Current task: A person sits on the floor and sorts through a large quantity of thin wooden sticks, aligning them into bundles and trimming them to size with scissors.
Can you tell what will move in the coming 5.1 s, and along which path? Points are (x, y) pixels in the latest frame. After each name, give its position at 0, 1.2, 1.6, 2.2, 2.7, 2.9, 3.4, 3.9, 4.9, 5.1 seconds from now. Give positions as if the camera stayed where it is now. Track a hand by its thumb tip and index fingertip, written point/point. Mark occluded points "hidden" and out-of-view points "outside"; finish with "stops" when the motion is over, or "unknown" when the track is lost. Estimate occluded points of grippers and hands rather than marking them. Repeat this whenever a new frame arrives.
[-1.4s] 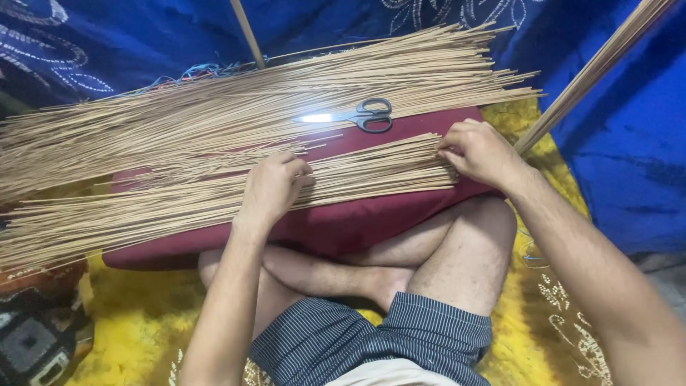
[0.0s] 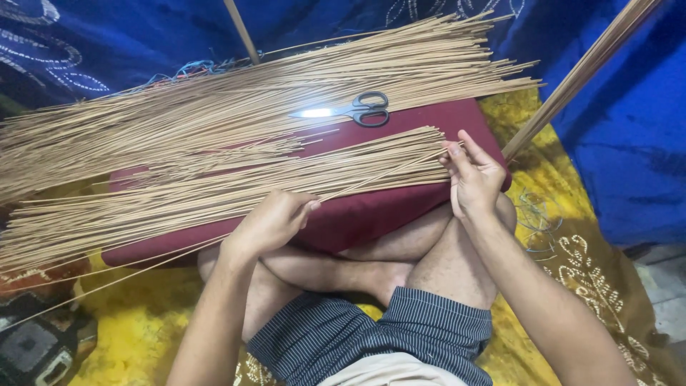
pair of thin wooden sticks: (252, 227) (272, 262) (314, 244) (370, 243) (384, 245) (408, 237) (426, 247) (432, 260) (421, 267) (422, 264)
left hand: (311, 206)/(316, 217) (360, 241)/(363, 240) (337, 246)/(332, 244) (351, 254)/(346, 242) (360, 250)/(358, 253) (342, 251)/(338, 247) (360, 252)/(359, 253) (346, 251)/(345, 251) (325, 256)/(321, 241) (327, 260)/(324, 249)
right hand: (454, 148)/(465, 131) (386, 237)/(390, 238) (423, 229)/(425, 229) (394, 257)/(398, 246) (385, 256)/(382, 251) (410, 243)/(411, 243) (381, 255)/(377, 255) (385, 256)/(377, 256) (384, 264)/(380, 271) (385, 261)/(383, 259)

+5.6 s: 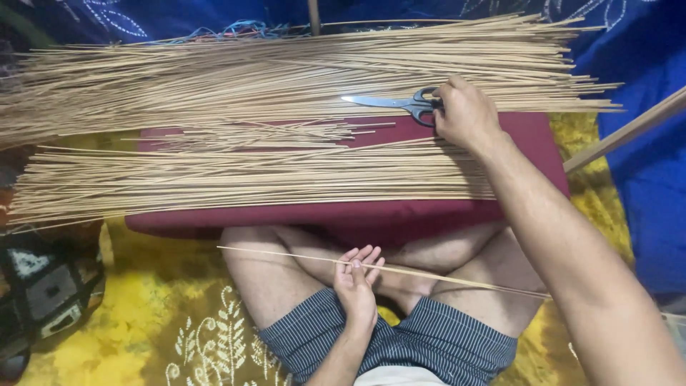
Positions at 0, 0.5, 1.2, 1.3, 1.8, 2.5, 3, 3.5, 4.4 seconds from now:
black-handled scissors: (407, 104) (416, 104) (379, 253) (376, 253) (378, 163) (345, 119) (348, 120) (364, 130) (422, 102)
pair of thin wooden sticks: (450, 280) (455, 282) (447, 277) (446, 277) (432, 211) (426, 171) (430, 175) (488, 201) (480, 204)
left hand: (357, 261)/(357, 252) (360, 261)/(361, 251) (352, 254)/(351, 242) (354, 255)/(353, 243) (360, 171)/(367, 163) (350, 141)/(353, 124) (350, 142)/(355, 126) (363, 149)/(368, 135) (337, 158)/(340, 145)
right hand: (441, 112)/(441, 96) (444, 118)/(455, 111) (402, 273)/(422, 251) (402, 272)/(418, 245) (404, 179)/(432, 157) (364, 115)/(384, 101) (371, 117)/(384, 104) (388, 129)/(395, 112) (446, 119)/(450, 101)

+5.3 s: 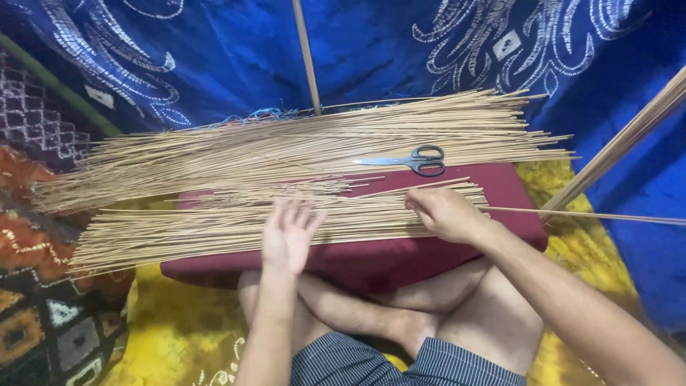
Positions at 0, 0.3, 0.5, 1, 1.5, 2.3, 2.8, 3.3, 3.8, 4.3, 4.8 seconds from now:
pair of thin wooden sticks: (504, 210) (481, 216) (496, 211) (433, 199) (375, 200) hidden hidden hidden hidden hidden hidden
left hand: (276, 200)/(287, 195) (320, 206)/(295, 206) (364, 209)/(363, 197) (314, 212)/(316, 209) (332, 213)/(339, 210) (346, 209)/(351, 208) (362, 207)/(364, 209) (370, 214)/(369, 213) (378, 209)/(370, 186) (382, 213)/(375, 194) (372, 216)/(366, 195)
right hand: (416, 205)/(407, 205) (390, 209)/(386, 212) (389, 206)/(384, 210) (435, 206)/(424, 201) (432, 206)/(429, 206) (480, 196)/(475, 194) (486, 202)/(484, 194) (490, 205)/(491, 196) (446, 220)/(460, 173) (453, 210)/(466, 181) (356, 164)/(355, 158)

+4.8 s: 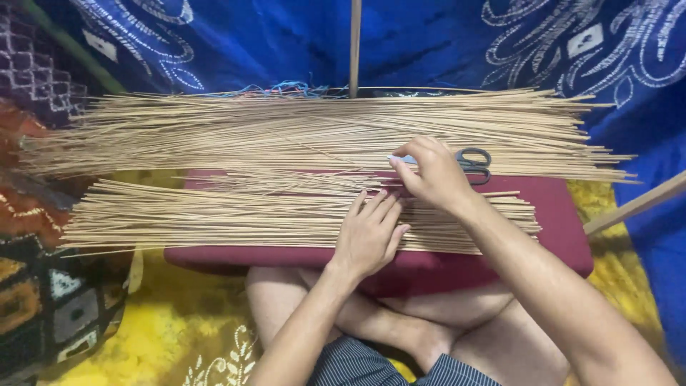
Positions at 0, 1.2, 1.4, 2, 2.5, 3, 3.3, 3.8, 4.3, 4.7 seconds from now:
bundle of trimmed wooden sticks: (300, 220) (306, 225) (306, 221) (306, 222) (314, 226) (316, 225) (317, 227) (314, 222) (297, 219) (297, 220)
small pile of short stick offcuts: (300, 182) (288, 183) (294, 181) (294, 181) (293, 181) (287, 179) (284, 180) (281, 178) (297, 182) (297, 182)
left hand: (409, 225)/(403, 199) (306, 212)/(307, 204) (317, 214)/(309, 196) (324, 212)/(315, 195) (322, 212)/(317, 200) (319, 211)/(315, 198) (319, 211)/(314, 199) (318, 208)/(314, 197) (318, 208)/(314, 200) (408, 237)/(402, 201)
right hand: (396, 163)/(395, 155) (354, 196)/(364, 185) (385, 237)/(396, 191) (387, 248)/(396, 200) (338, 196)/(342, 180) (316, 197)/(316, 178) (313, 193)/(307, 178) (352, 198)/(355, 172) (430, 244)/(445, 196) (428, 247)/(444, 199)

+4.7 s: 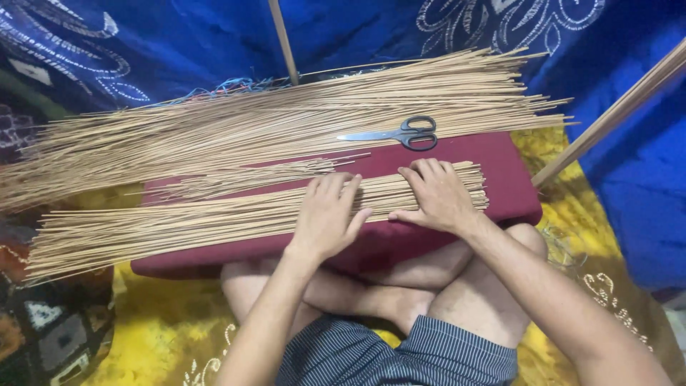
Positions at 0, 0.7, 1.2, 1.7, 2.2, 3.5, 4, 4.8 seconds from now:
bundle of trimmed wooden sticks: (266, 213) (273, 210) (273, 211) (273, 208) (271, 208) (270, 208) (252, 216) (252, 216)
left hand: (369, 210)/(358, 177) (397, 217)/(383, 172) (399, 217)/(382, 173) (397, 215)/(381, 171) (396, 215)/(380, 172) (395, 215)/(381, 172) (395, 215)/(381, 171) (304, 138)/(299, 129)
right hand: (393, 218)/(401, 170) (531, 144)/(487, 124) (546, 140)/(496, 117) (521, 152)/(490, 121) (460, 232)/(489, 186) (453, 234)/(482, 175) (454, 236)/(484, 175) (359, 121)/(357, 116)

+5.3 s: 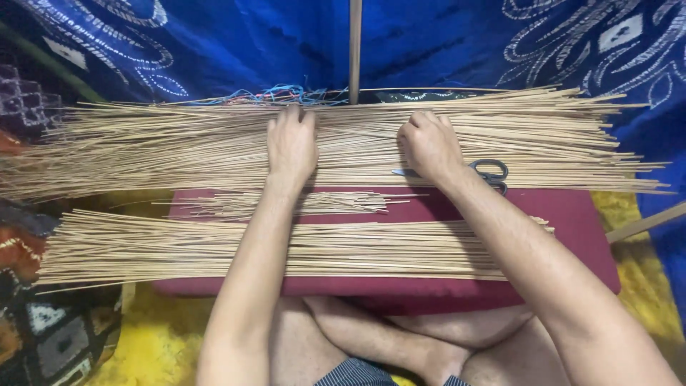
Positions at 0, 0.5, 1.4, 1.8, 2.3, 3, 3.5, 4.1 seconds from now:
long thin wooden stick: hidden (353, 124) (359, 199) (377, 227) (355, 226) (318, 241) (315, 234) (314, 237)
left hand: (311, 132)/(310, 126) (320, 126)/(317, 122) (330, 204)/(342, 198) (360, 236)/(370, 226) (352, 233)/(368, 226) (408, 241)/(413, 239) (410, 239)/(416, 234) (397, 234)/(399, 231)
right hand: (404, 142)/(403, 139) (402, 142)/(405, 141) (410, 189)/(414, 186) (443, 223)/(441, 216) (522, 232)/(519, 222) (539, 250)/(536, 244) (554, 241)/(554, 236) (538, 244)/(536, 237)

